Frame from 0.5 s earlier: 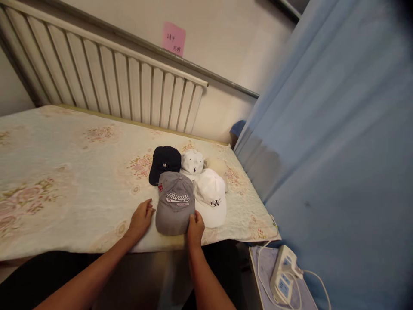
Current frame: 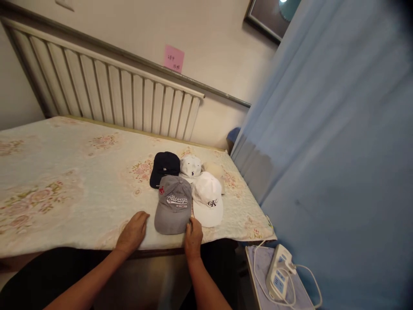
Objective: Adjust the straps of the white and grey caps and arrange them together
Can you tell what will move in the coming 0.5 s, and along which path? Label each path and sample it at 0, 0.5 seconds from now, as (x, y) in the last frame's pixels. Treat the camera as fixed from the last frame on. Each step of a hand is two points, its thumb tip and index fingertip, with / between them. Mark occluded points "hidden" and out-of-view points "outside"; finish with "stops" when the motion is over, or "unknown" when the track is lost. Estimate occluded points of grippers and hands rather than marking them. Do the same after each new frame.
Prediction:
right hand: (190, 225)/(189, 218) (189, 234)/(187, 226)

